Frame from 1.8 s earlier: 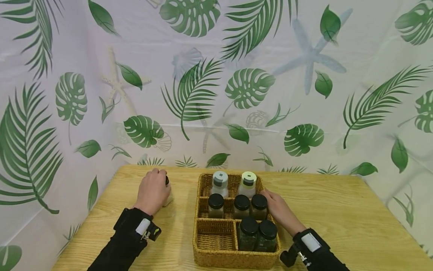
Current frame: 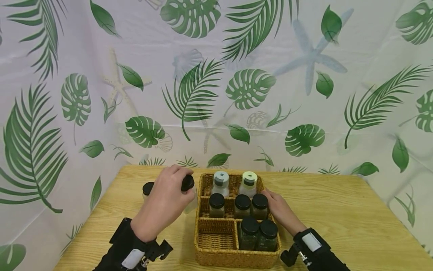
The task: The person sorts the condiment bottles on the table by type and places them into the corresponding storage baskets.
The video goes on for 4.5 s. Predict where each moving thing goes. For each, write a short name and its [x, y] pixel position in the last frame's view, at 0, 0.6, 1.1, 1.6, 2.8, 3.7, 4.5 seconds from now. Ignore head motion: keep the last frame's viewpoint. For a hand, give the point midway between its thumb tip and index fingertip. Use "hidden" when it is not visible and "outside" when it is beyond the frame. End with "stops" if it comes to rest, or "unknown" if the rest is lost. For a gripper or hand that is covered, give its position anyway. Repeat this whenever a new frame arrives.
black-lidded jar of light spice: [189, 195] [204, 207] [217, 219] [228, 230] [230, 236] [226, 235] [226, 235]
left hand: [201, 177] [215, 190] [229, 201] [238, 213] [239, 221] [219, 195] [179, 179]

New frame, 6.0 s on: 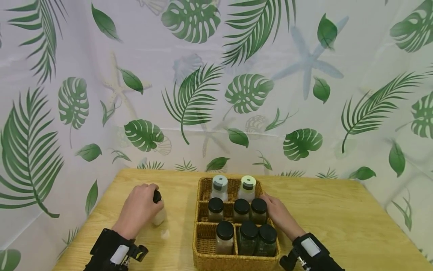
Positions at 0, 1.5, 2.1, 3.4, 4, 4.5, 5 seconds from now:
black-lidded jar of beige powder: [158, 209] [203, 222] [210, 233] stops
woven divided basket: [235, 227] [235, 227] [235, 227] [235, 227] [235, 227] [236, 225] [236, 215]
left hand: [171, 189] [214, 202] [221, 212] [217, 205] [205, 208] [205, 205] [206, 197]

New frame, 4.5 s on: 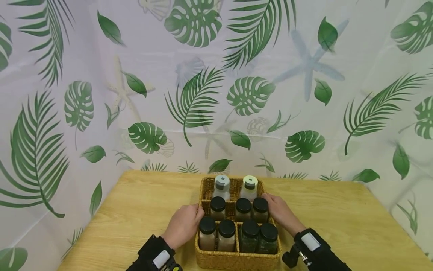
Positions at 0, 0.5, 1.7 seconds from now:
woven divided basket: [237, 226] [237, 216] [236, 202]
left hand: [207, 207] [208, 198] [211, 188]
right hand: [268, 195] [264, 187] [263, 179]

